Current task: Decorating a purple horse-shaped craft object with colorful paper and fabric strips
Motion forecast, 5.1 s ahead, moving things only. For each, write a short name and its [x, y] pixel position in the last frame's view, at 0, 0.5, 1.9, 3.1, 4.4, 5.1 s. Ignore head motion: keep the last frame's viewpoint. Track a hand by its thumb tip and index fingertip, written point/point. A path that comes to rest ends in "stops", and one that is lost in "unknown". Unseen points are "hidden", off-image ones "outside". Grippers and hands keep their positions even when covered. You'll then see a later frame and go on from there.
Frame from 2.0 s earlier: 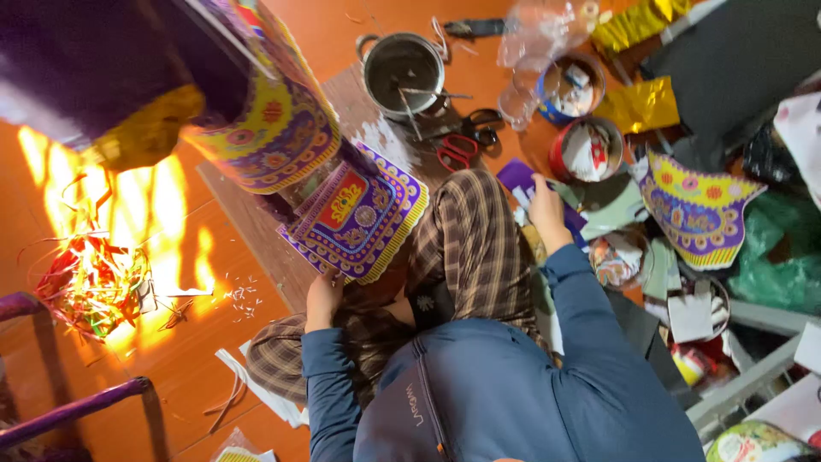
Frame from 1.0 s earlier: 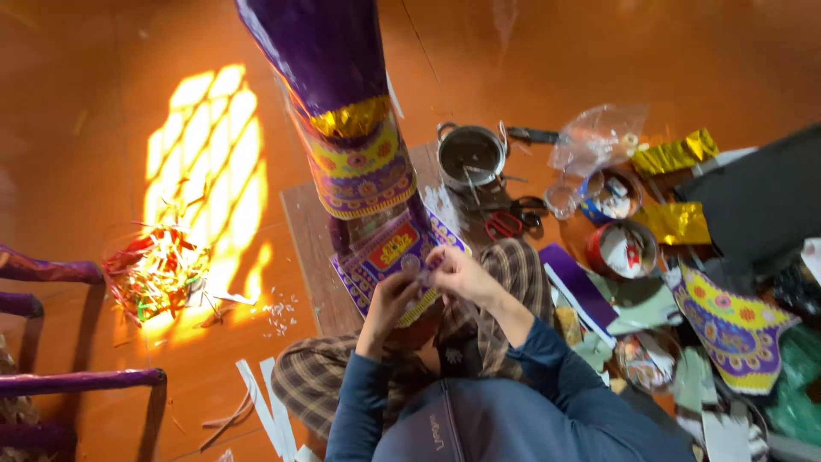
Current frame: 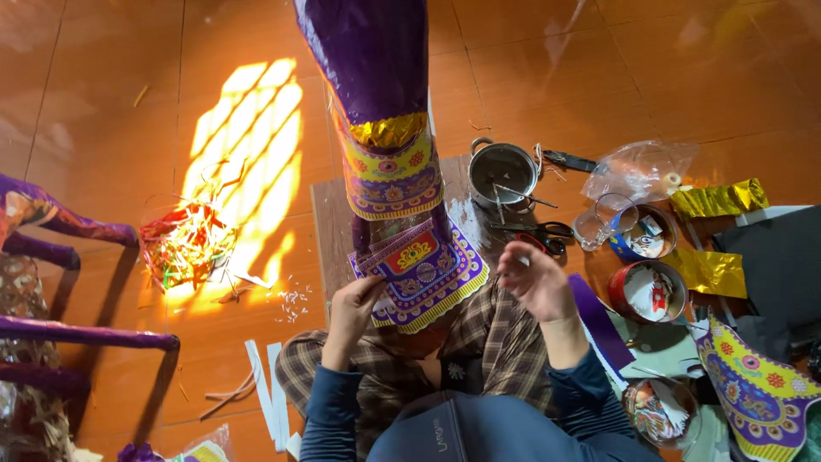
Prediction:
blue scalloped paper strip: [443, 266] [454, 252] [389, 145] [341, 158] [368, 142] [414, 114]
left hand: [382, 287]/[384, 281] [339, 310]/[343, 305] [144, 201]/[160, 205] [320, 99]/[323, 92] [297, 93]/[301, 90] [333, 62]/[337, 65]
right hand: [529, 252]/[511, 244] [596, 207]/[591, 194] [602, 75]/[598, 81] [386, 73]/[385, 75] [398, 69]/[392, 56] [359, 100]/[348, 98]

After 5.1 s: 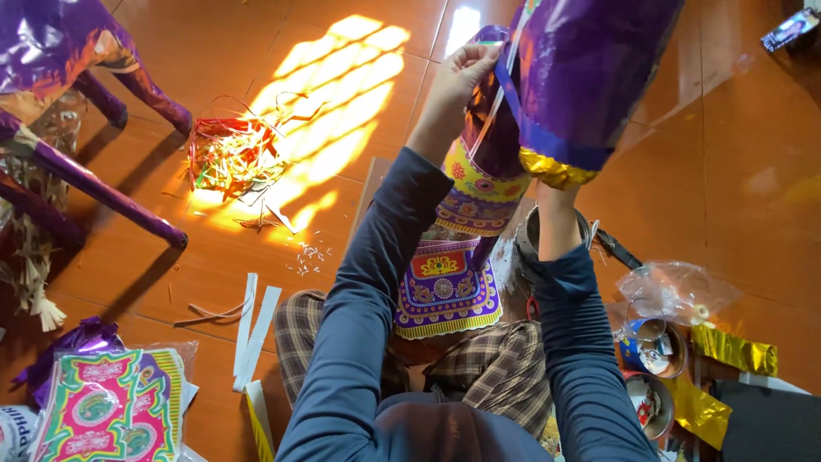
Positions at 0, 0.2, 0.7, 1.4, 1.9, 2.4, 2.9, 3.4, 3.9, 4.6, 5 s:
blue scalloped paper strip: [554, 144] [560, 148] [553, 132] [547, 126] [514, 119] [512, 117] [553, 180] stops
white paper fringe strip: hidden hidden hidden hidden hidden hidden hidden hidden [242, 298] [239, 321] [203, 318]
left hand: [492, 53]/[493, 58] [495, 58]/[489, 55] [479, 80]/[490, 41] [473, 92]/[487, 52] [442, 73]/[449, 40] [450, 78]/[462, 53] [433, 65]/[454, 54] [231, 289]/[225, 279] [246, 290]/[247, 290] [243, 291]/[240, 289] [220, 305]/[208, 297]
right hand: [513, 106]/[505, 98] [532, 109]/[523, 99] [627, 172]/[618, 158] [516, 83]/[504, 61] [580, 86]/[561, 42] [552, 90]/[535, 61] [582, 114]/[555, 62] [543, 306]/[543, 310] [547, 301]/[545, 309] [554, 308]/[546, 315] [548, 311]/[541, 319]

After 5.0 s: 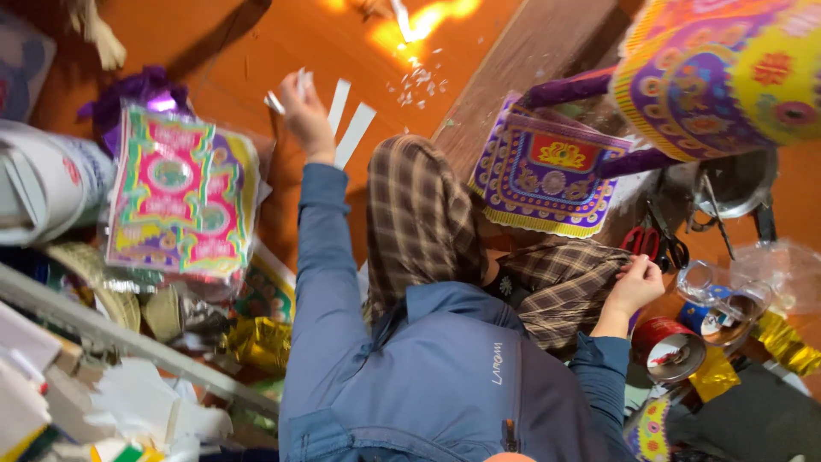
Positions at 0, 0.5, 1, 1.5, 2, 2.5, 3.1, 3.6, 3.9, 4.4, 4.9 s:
white paper fringe strip: [289, 94] [465, 150] [580, 221] [549, 196] [553, 193] [554, 201] [556, 211] [561, 220] [581, 230] [601, 247] [570, 251]
white paper fringe strip: hidden hidden [586, 230] [660, 265] [718, 198] [674, 180] [685, 229] [659, 247] [654, 268] [670, 274] [646, 268]
left hand: [309, 87]/[299, 71] [515, 148]/[512, 152] [593, 238]/[586, 228] [561, 187]/[554, 183] [559, 185]/[558, 181] [559, 191]/[560, 186] [563, 214]/[570, 199] [567, 226]/[573, 204] [582, 239]/[591, 218] [604, 256]/[618, 235] [590, 250]/[605, 236]
right hand: [647, 254]/[633, 257] [600, 246]/[590, 228] [580, 232]/[591, 229] [679, 262]/[686, 262] [728, 198]/[730, 188] [696, 177]/[693, 168] [680, 232]/[689, 217] [654, 247]/[666, 241] [650, 263]/[662, 259] [664, 272]/[670, 268] [643, 267]/[631, 261]

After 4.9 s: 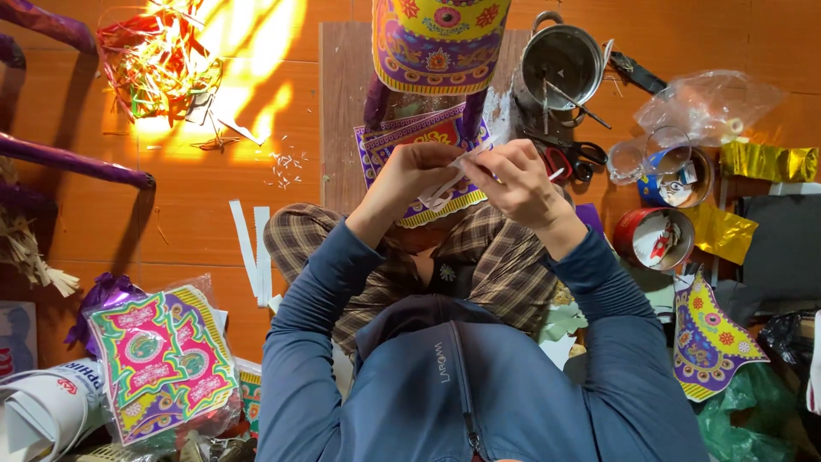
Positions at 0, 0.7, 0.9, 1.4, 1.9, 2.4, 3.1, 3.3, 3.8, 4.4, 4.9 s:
white paper fringe strip: [443, 186] [444, 177] [446, 171] [383, 45] outside outside hidden hidden hidden hidden hidden
white paper fringe strip: [472, 159] [477, 150] [479, 143] [532, 97] outside outside [511, 6] [516, 15] outside outside outside
left hand: [455, 175]/[460, 156] [451, 176]/[457, 158] [451, 174]/[455, 154] [386, 30]/outside outside outside outside outside outside outside outside
right hand: [469, 160]/[456, 162] [477, 148]/[469, 148] [477, 144]/[472, 145] [560, 68]/[559, 38] outside outside outside outside outside outside outside

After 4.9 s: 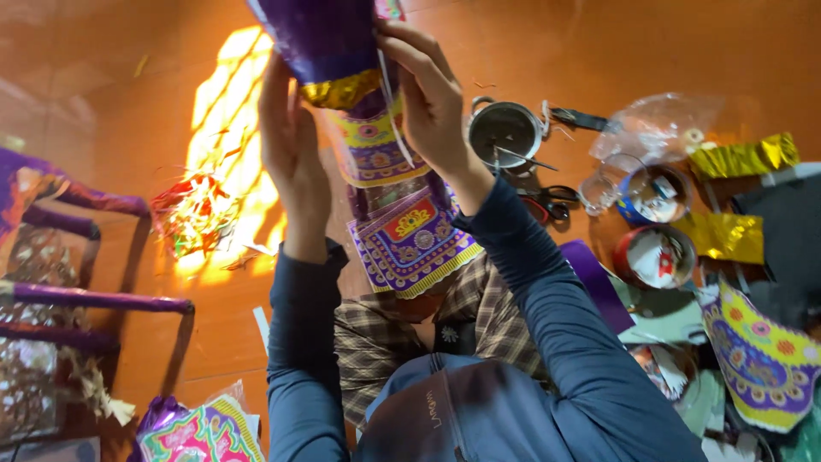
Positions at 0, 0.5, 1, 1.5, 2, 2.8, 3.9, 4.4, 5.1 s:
white paper fringe strip: [391, 109] [338, 96] stops
black-and-white paper eye: hidden hidden hidden hidden hidden [610, 212] [459, 245] [462, 248] [478, 255]
left hand: [311, 108]/[280, 59] [283, 169]/[277, 147] [346, 253]/[347, 251] [353, 260]/[354, 255] [510, 316]/[522, 290] [512, 300]/[523, 290] [457, 248]/[459, 247] [459, 247]/[461, 247] [481, 261]/[481, 257]
right hand: [393, 65]/[376, 41] [460, 131]/[453, 117] [647, 299]/[646, 299] [621, 272]/[622, 250] [620, 203]/[619, 199] [623, 205]/[628, 203] [465, 250]/[467, 243] [463, 248]/[464, 241] [555, 209]/[564, 207]

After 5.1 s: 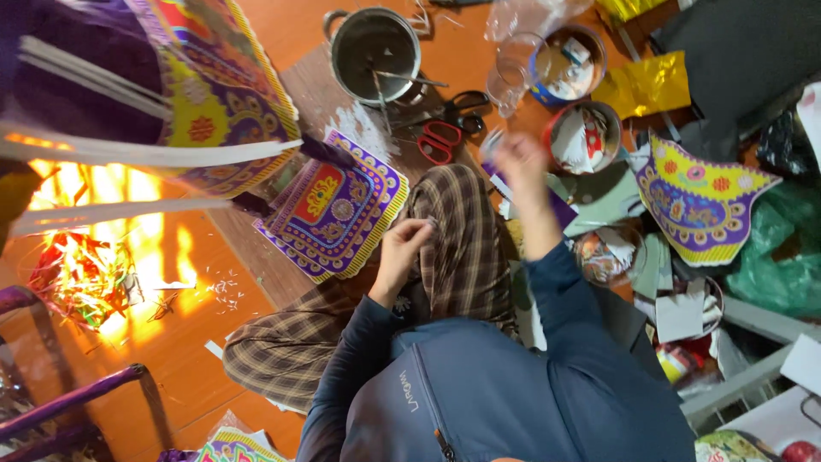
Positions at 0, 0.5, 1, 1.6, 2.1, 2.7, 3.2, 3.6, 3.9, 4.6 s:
black-and-white paper eye: [430, 225] [455, 237] [460, 239] [246, 268] outside outside outside outside outside outside
black-and-white paper eye: [493, 145] [578, 67] [586, 68] [586, 6] [322, 149] [88, 173] outside outside outside outside
left hand: [434, 230]/[434, 225] [451, 239]/[452, 241] [458, 243]/[459, 242] [248, 278]/[242, 263] outside outside outside outside outside outside
right hand: [491, 146]/[500, 140] [588, 70]/[588, 59] [591, 75]/[592, 71] [586, 10]/outside [335, 149]/[327, 143] [111, 158]/[88, 161] outside outside outside outside

